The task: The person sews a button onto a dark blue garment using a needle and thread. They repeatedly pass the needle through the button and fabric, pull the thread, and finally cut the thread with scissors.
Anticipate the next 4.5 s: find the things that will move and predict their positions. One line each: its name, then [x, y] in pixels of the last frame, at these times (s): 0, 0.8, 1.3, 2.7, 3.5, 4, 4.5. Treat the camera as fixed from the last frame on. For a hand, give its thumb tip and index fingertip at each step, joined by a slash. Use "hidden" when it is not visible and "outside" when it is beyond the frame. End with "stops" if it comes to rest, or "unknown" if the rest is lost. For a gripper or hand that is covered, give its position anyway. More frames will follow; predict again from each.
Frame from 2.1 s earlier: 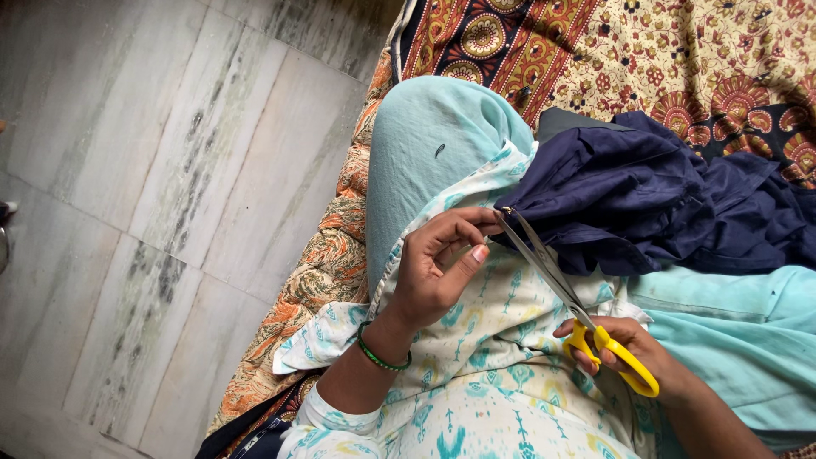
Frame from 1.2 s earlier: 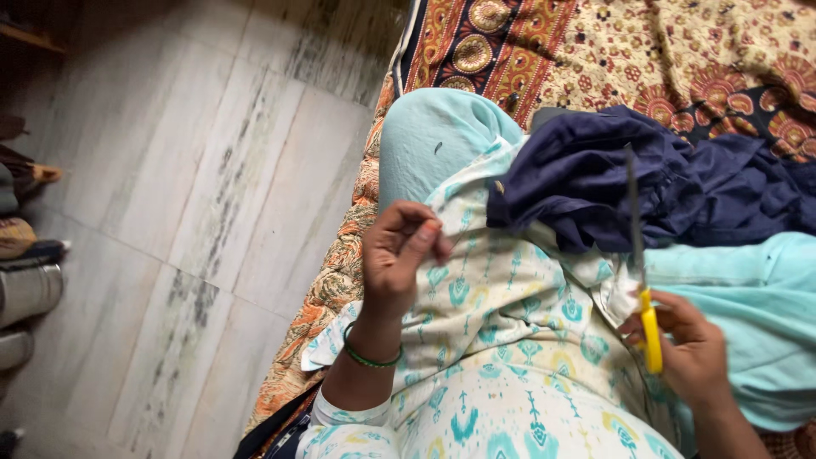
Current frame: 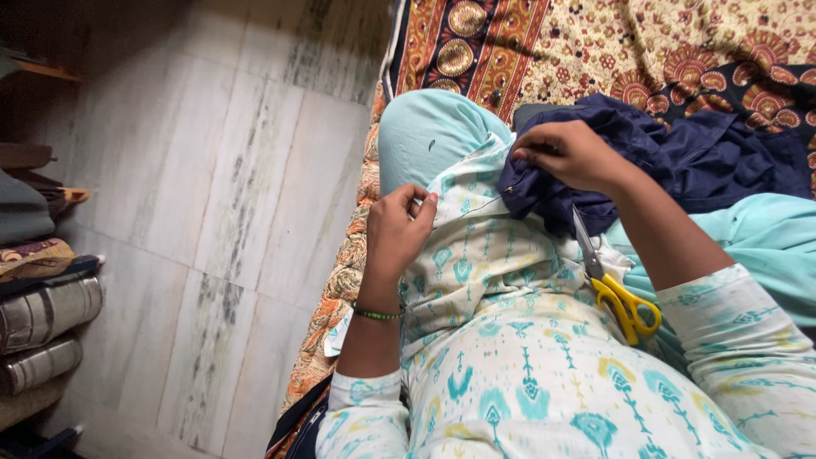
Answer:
yellow-handled scissors: [600, 280] [591, 244] [608, 292] [554, 287] [554, 290] [551, 289] [550, 281]
dark blue garment: [653, 166] [612, 156] stops
needle with dark thread: [469, 210] [453, 192] [441, 205] [451, 212] [444, 235] hidden hidden
left hand: [438, 195]/[431, 203] [431, 210]/[435, 207] [425, 227]/[428, 219] [444, 231]/[449, 223] [444, 247]/[447, 238] [444, 250]/[448, 241] [443, 253]/[448, 246]
right hand: [520, 159]/[515, 149] [595, 272]/[614, 266] [667, 351]/[680, 317] [576, 316]/[561, 299] [579, 317]/[562, 300] [578, 309]/[566, 287] [580, 305]/[561, 291]

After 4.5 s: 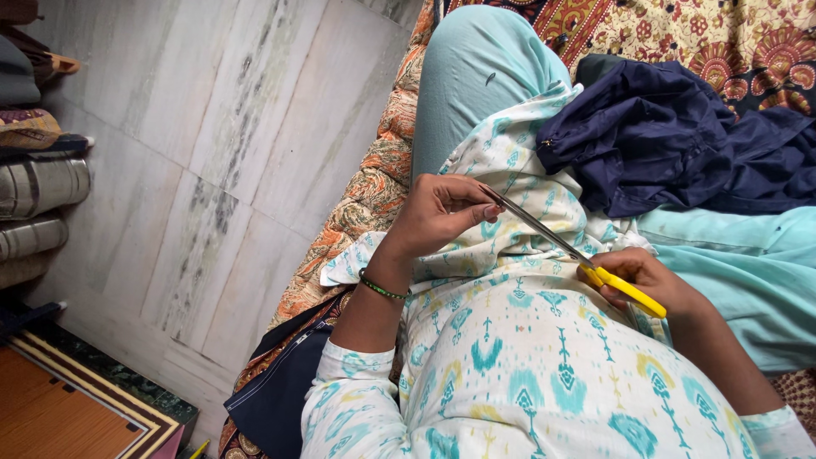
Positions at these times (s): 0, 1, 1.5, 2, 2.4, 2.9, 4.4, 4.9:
yellow-handled scissors: [584, 261] [583, 257] [630, 287] [716, 81] [687, 36] [692, 30] stops
needle with dark thread: hidden hidden hidden [532, 171] [532, 171] [526, 208] hidden hidden
left hand: [492, 212]/[499, 205] [486, 224]/[488, 219] [452, 217]/[447, 211] [498, 191]/[489, 180] [523, 206]/[515, 200] [520, 213]/[514, 210] [477, 188]/[468, 186] [513, 192]/[514, 168]
right hand: [602, 291]/[584, 274] [597, 284]/[574, 268] [649, 313]/[601, 270] [715, 94]/[736, 70] [699, 78]/[715, 53] [541, 205]/[535, 190] [704, 90]/[704, 86] outside

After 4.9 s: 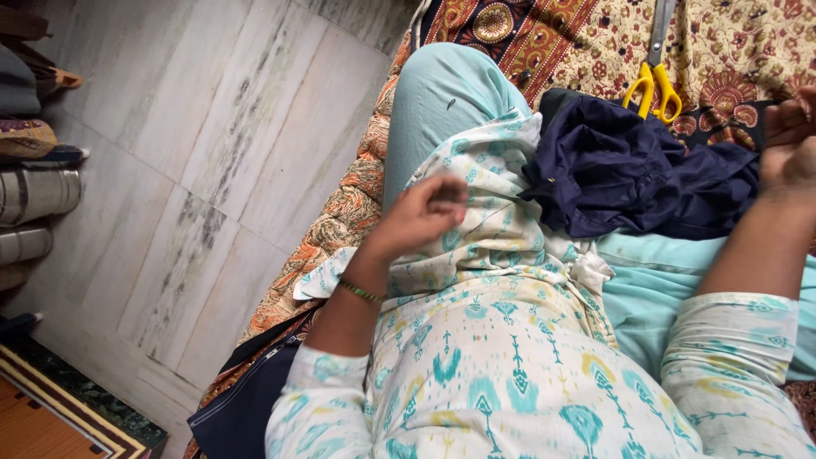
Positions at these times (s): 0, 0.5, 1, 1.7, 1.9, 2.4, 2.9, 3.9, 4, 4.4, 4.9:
dark blue garment: [635, 172] [678, 203] [772, 245] [753, 230] [751, 230] [749, 231] [720, 228] [693, 208] [693, 210] [685, 200] [681, 178]
needle with dark thread: hidden hidden [661, 226] [658, 197] [647, 201] [623, 211] [661, 160] [720, 121] [710, 122] hidden hidden
left hand: [464, 214]/[466, 191] [576, 197]/[560, 155] [686, 245]/[684, 168] [661, 210]/[662, 168] [657, 224]/[659, 180] [639, 242]/[650, 162] [614, 244]/[639, 153] [584, 195]/[607, 162] [584, 189]/[604, 159] [583, 165]/[600, 149] [584, 156]/[591, 130]
right hand: [815, 90]/[805, 89] [755, 130]/[751, 127] [690, 237]/[691, 231] [681, 217]/[682, 207] [669, 209]/[668, 204] [646, 234]/[642, 220] [714, 125]/[717, 130] [768, 101]/[760, 85] [746, 106]/[738, 97] [674, 100]/[685, 99] [649, 93]/[669, 98]

